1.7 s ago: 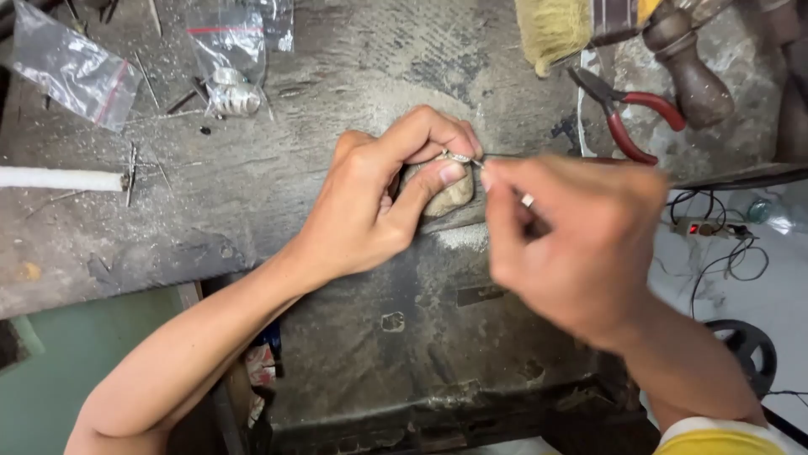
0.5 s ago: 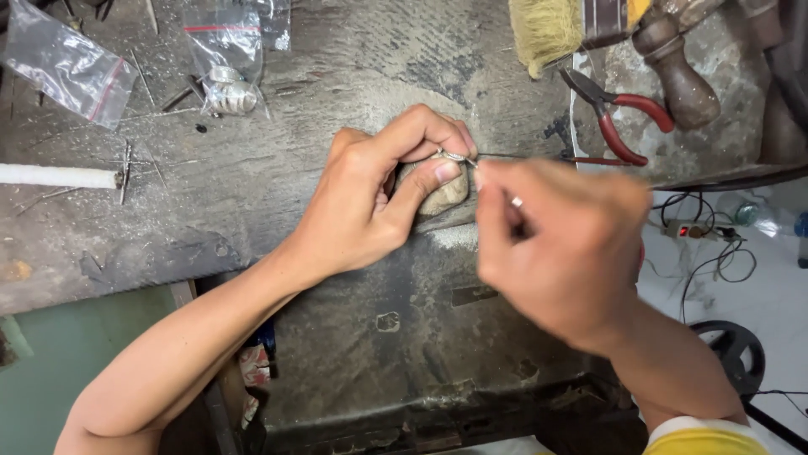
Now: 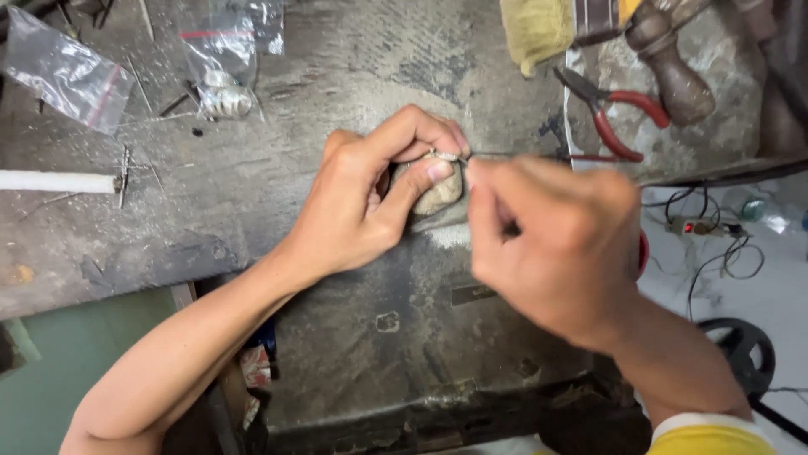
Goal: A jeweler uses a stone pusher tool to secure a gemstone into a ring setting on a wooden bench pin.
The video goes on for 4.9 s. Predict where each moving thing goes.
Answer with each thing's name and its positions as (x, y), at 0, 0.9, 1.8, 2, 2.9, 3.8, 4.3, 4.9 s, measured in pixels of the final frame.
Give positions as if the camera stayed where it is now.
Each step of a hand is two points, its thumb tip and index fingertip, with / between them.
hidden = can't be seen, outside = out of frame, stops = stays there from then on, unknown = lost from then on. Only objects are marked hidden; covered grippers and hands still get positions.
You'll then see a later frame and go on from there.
silver ring: (444, 155) (446, 148) (443, 145) (441, 143) (442, 144) (440, 143) (442, 146) (437, 137)
wooden-handled stone pusher: (505, 215) (528, 186) (521, 195) (519, 195) (518, 197) (518, 207) (517, 206) (508, 201)
left hand: (449, 161)/(455, 156) (442, 155)/(453, 141) (438, 152)/(447, 138) (439, 150)/(449, 136) (437, 148)/(447, 138) (435, 147)/(456, 136) (438, 149)/(457, 131) (436, 149)/(455, 104)
right hand: (481, 164)/(485, 214) (497, 149)/(487, 143) (485, 148)/(465, 143) (482, 149)/(463, 143) (478, 152)/(464, 143) (479, 158)/(465, 152) (475, 160)/(461, 151) (465, 170)/(457, 148)

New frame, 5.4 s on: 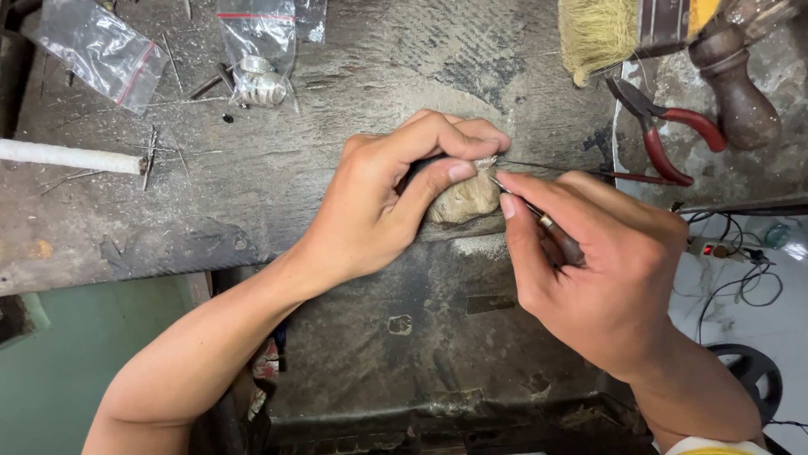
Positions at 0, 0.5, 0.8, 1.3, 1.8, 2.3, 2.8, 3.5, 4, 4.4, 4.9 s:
wooden-handled stone pusher: (545, 220) (543, 218) (542, 218) (542, 217) (542, 217) (543, 213) (534, 219) (528, 229) (540, 212) (528, 240) (521, 240)
left hand: (465, 161)/(486, 155) (467, 166)/(462, 173) (466, 166)/(454, 174) (467, 170)/(446, 170) (466, 169)/(448, 172) (460, 168)/(455, 179) (459, 169)/(453, 178) (461, 175)/(450, 179) (458, 171)/(451, 175) (457, 171)/(458, 172) (456, 173)/(449, 177)
right hand: (515, 188)/(501, 177) (516, 178)/(499, 174) (515, 178)/(500, 174) (516, 178)/(501, 174) (517, 178)/(499, 174) (510, 181)/(501, 183) (503, 181)/(494, 196) (508, 173)/(499, 200) (514, 177)/(495, 191) (499, 183)/(495, 198) (507, 179)/(507, 216)

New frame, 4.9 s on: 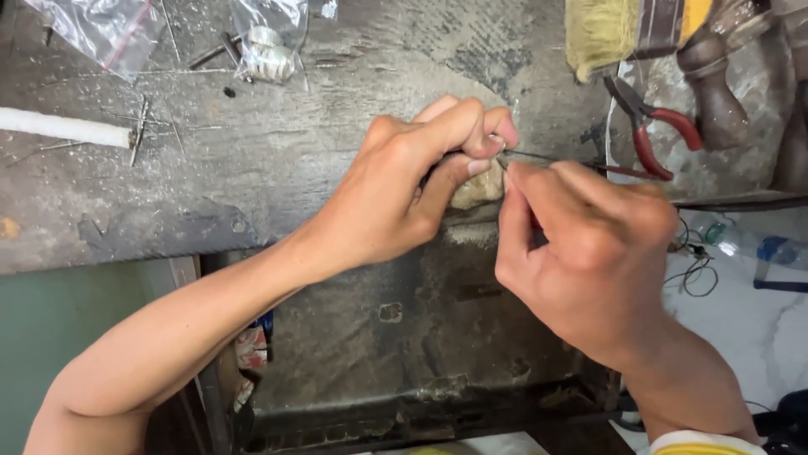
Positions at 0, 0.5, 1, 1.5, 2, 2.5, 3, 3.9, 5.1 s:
wooden-handled stone pusher: (535, 225) (544, 223) (541, 223) (556, 209) (557, 202) (558, 201) (557, 197) (563, 184) (524, 227)
right hand: (524, 166)/(522, 201) (518, 168)/(520, 194) (525, 164)/(557, 225) (528, 175)/(513, 160) (535, 165)/(516, 160) (533, 164)/(513, 162) (527, 166)/(515, 168) (530, 157)/(514, 165) (529, 172)/(520, 194)

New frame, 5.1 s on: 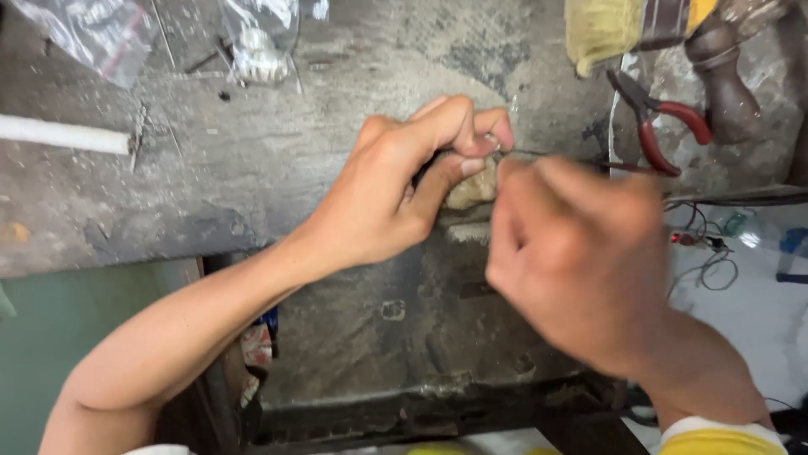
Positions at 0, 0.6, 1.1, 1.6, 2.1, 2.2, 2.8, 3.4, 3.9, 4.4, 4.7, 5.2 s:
wooden-handled stone pusher: (518, 227) (559, 196) (559, 196) (558, 196) (556, 195) (557, 195) (553, 198) (550, 195) (557, 187) (560, 182) (552, 193) (544, 215)
left hand: (469, 153)/(458, 164) (492, 152)/(472, 158) (488, 150)/(473, 157) (484, 150)/(472, 157) (479, 151)/(466, 158) (480, 149)/(463, 156) (476, 151)/(460, 158) (479, 153)/(459, 161) (480, 157)/(466, 166) (479, 151)/(456, 158) stops
right hand: (523, 172)/(513, 194) (532, 165)/(510, 160) (529, 167)/(511, 156) (527, 165)/(508, 154) (524, 162)/(506, 157) (525, 160)/(507, 159) (524, 162)/(512, 162) (522, 163)/(517, 179) (533, 155)/(510, 178) (529, 155)/(521, 167) (526, 161)/(511, 179) (518, 165)/(507, 186)

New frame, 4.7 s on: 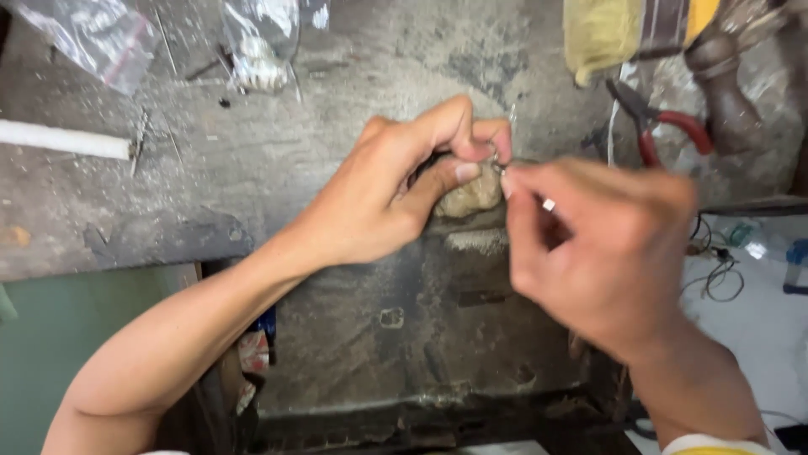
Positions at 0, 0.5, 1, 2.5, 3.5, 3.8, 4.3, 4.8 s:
wooden-handled stone pusher: (548, 205) (540, 226) (552, 206) (551, 207) (551, 202) (544, 208) (547, 207) (547, 201)
right hand: (522, 172)/(506, 189) (514, 176)/(503, 196) (525, 173)/(507, 181) (524, 173)/(506, 171) (521, 171)/(511, 179) (517, 175)/(503, 189) (518, 174)/(507, 185) (515, 167)/(505, 193)

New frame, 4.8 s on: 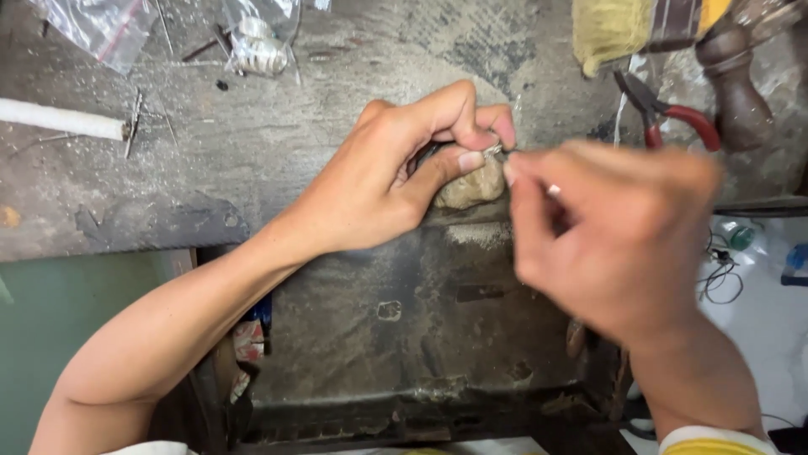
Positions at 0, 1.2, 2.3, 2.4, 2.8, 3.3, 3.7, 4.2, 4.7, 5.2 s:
left hand: (479, 153)/(459, 160) (486, 147)/(476, 153) (480, 150)/(469, 153) (480, 150)/(464, 152) (479, 151)/(461, 158) (478, 153)/(460, 160) (479, 153)/(460, 160) (478, 153)/(461, 160) (477, 149)/(458, 156) (480, 155)/(461, 162)
right hand: (521, 155)/(510, 182) (529, 164)/(510, 159) (526, 162)/(510, 157) (525, 162)/(507, 157) (525, 158)/(515, 170) (530, 152)/(512, 163) (521, 155)/(508, 179) (527, 147)/(511, 172) (529, 149)/(522, 172) (521, 155)/(509, 181)

